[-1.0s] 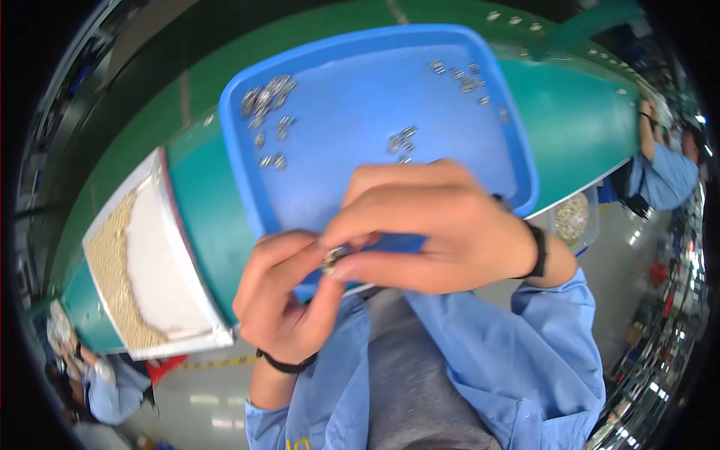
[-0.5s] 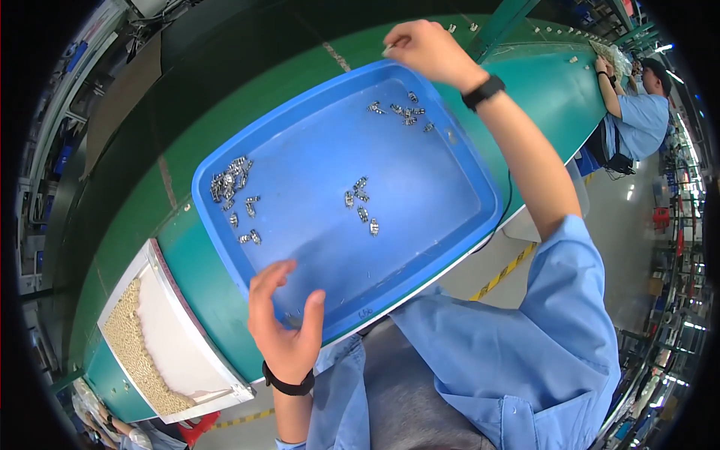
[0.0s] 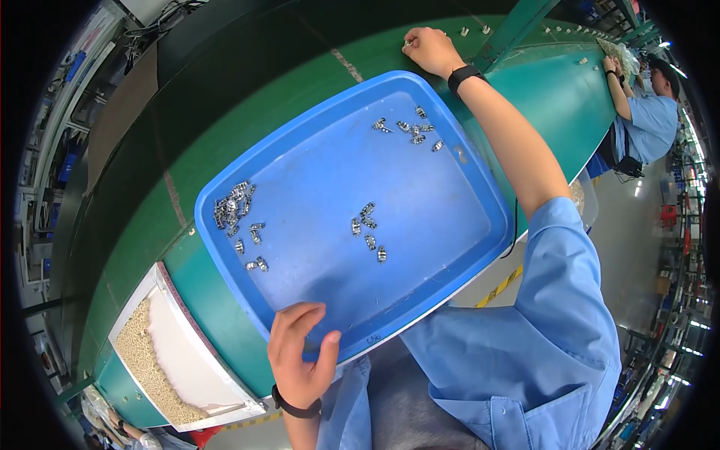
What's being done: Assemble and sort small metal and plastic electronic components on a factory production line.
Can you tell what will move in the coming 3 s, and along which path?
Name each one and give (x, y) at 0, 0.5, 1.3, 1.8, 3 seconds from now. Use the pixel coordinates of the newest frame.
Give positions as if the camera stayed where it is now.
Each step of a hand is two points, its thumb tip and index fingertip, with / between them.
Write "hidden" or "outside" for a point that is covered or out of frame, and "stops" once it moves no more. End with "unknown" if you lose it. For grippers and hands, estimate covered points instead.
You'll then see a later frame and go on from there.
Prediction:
small beige plastic piece: hidden hidden hidden (147, 298) (249, 333)
left hand: (336, 333)/(319, 312) (310, 347)/(295, 329) (148, 315)/(142, 310) (149, 296)/(144, 293) (255, 342)/(243, 334)
right hand: (407, 47)/(409, 39) (448, 124)/(440, 119) (412, 174)/(399, 167) (403, 187)/(393, 180) (352, 267)/(338, 262)

